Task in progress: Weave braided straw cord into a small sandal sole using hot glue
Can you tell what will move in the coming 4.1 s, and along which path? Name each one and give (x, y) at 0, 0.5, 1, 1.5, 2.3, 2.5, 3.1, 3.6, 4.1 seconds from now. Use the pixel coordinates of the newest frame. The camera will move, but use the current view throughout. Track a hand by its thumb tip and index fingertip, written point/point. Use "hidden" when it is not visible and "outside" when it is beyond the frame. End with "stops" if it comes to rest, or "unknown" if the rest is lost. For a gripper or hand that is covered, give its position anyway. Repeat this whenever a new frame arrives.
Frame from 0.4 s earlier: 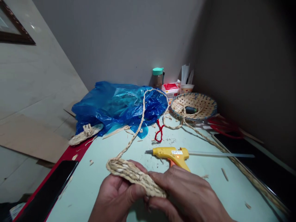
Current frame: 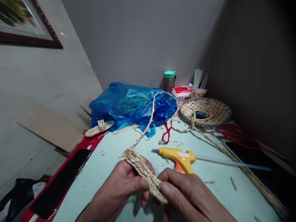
braided straw sandal sole: (146, 176) (148, 183) (147, 181) (151, 190) (145, 185) (142, 184) (144, 167) (156, 179) (157, 172)
left hand: (155, 178)/(151, 174) (159, 190)/(155, 187) (157, 187)/(152, 183) (159, 194)/(155, 190) (146, 177)/(153, 184) (140, 174)/(147, 187) (145, 158)/(158, 154) (156, 174)/(162, 147) (154, 164)/(160, 152)
right hand: (159, 183)/(152, 199) (152, 191)/(149, 213) (160, 182)/(154, 182) (167, 166)/(171, 188) (160, 161)/(161, 167) (164, 164)/(166, 172) (160, 154)/(160, 162) (153, 194)/(146, 185) (152, 176)/(148, 180)

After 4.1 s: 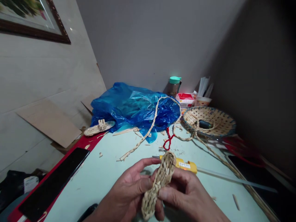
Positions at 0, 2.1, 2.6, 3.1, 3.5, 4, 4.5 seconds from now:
braided straw sandal sole: (159, 184) (177, 164) (178, 161) (173, 161) (170, 161) (168, 161) (169, 165)
right hand: (155, 191)/(149, 193) (175, 171)/(166, 164) (174, 166)/(172, 167) (168, 166)/(166, 165) (169, 166)/(162, 156) (171, 170)/(167, 151) (166, 170)/(165, 162)

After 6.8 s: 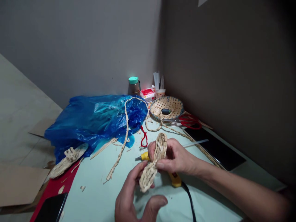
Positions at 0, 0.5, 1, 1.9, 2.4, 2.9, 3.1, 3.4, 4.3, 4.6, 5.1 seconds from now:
braided straw sandal sole: (154, 163) (156, 166) (155, 160) (159, 167) (155, 177) (145, 169) (136, 166) (129, 164) (127, 171) (131, 168) (134, 170)
right hand: (154, 172)/(155, 162) (156, 177)/(157, 168) (156, 169)/(153, 159) (160, 174)/(156, 164) (158, 182)/(146, 167) (147, 170)/(139, 163) (146, 158)/(138, 157) (142, 169)/(137, 170) (146, 167)/(135, 160) (145, 171)/(137, 162) (144, 176)/(136, 166)

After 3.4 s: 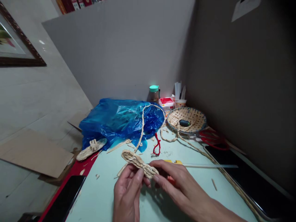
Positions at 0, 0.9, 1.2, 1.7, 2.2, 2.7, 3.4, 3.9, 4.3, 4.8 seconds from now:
braided straw sandal sole: (141, 165) (138, 171) (142, 169) (145, 172) (150, 172) (151, 173) (148, 170) (147, 167) (149, 176) (147, 176)
left hand: (146, 167)/(144, 164) (144, 166)/(142, 167) (142, 164)/(144, 165) (137, 165)/(141, 167) (144, 167)/(146, 171) (144, 168)/(148, 173) (140, 166)/(141, 167) (137, 163)/(137, 160) (147, 180)/(154, 171) (144, 180)/(151, 171)
right hand: (152, 173)/(147, 174) (156, 172)/(146, 163) (155, 176)/(148, 165) (153, 181)/(147, 168) (160, 177)/(152, 174) (160, 178)/(155, 180) (153, 179)/(150, 154) (157, 172)/(151, 166) (155, 180)/(150, 166) (159, 168)/(150, 164)

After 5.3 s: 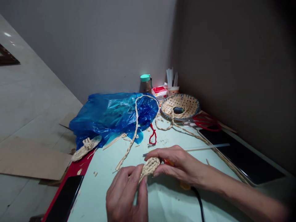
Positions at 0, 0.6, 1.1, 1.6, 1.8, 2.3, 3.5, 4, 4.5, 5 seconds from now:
braided straw sandal sole: (145, 171) (146, 176) (147, 177) (143, 173) (143, 176) (145, 175) (156, 186) (160, 182) (154, 173) (161, 180)
left hand: (140, 176)/(146, 167) (142, 179)/(148, 173) (141, 181)/(149, 174) (142, 174)/(146, 167) (144, 174)/(148, 170) (142, 176)/(151, 174) (140, 163)/(144, 167) (151, 165)/(149, 168) (147, 165)/(146, 167) (151, 165)/(149, 170)
right hand: (151, 171)/(147, 165) (154, 176)/(152, 175) (151, 176)/(155, 179) (152, 160)/(144, 161) (150, 161)/(146, 169) (156, 174)/(140, 168) (152, 162)/(146, 161) (151, 162)/(147, 157) (152, 169)/(151, 169) (153, 169)/(154, 171)

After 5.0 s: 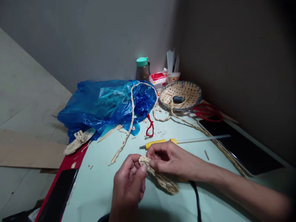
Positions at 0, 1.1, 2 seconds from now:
braided straw sandal sole: (158, 175) (170, 179) (156, 172)
left hand: (147, 161)/(145, 164) (133, 156)/(133, 157) (140, 160)/(142, 172)
right hand: (150, 164)/(151, 166) (155, 166)/(158, 166) (146, 176)/(153, 177)

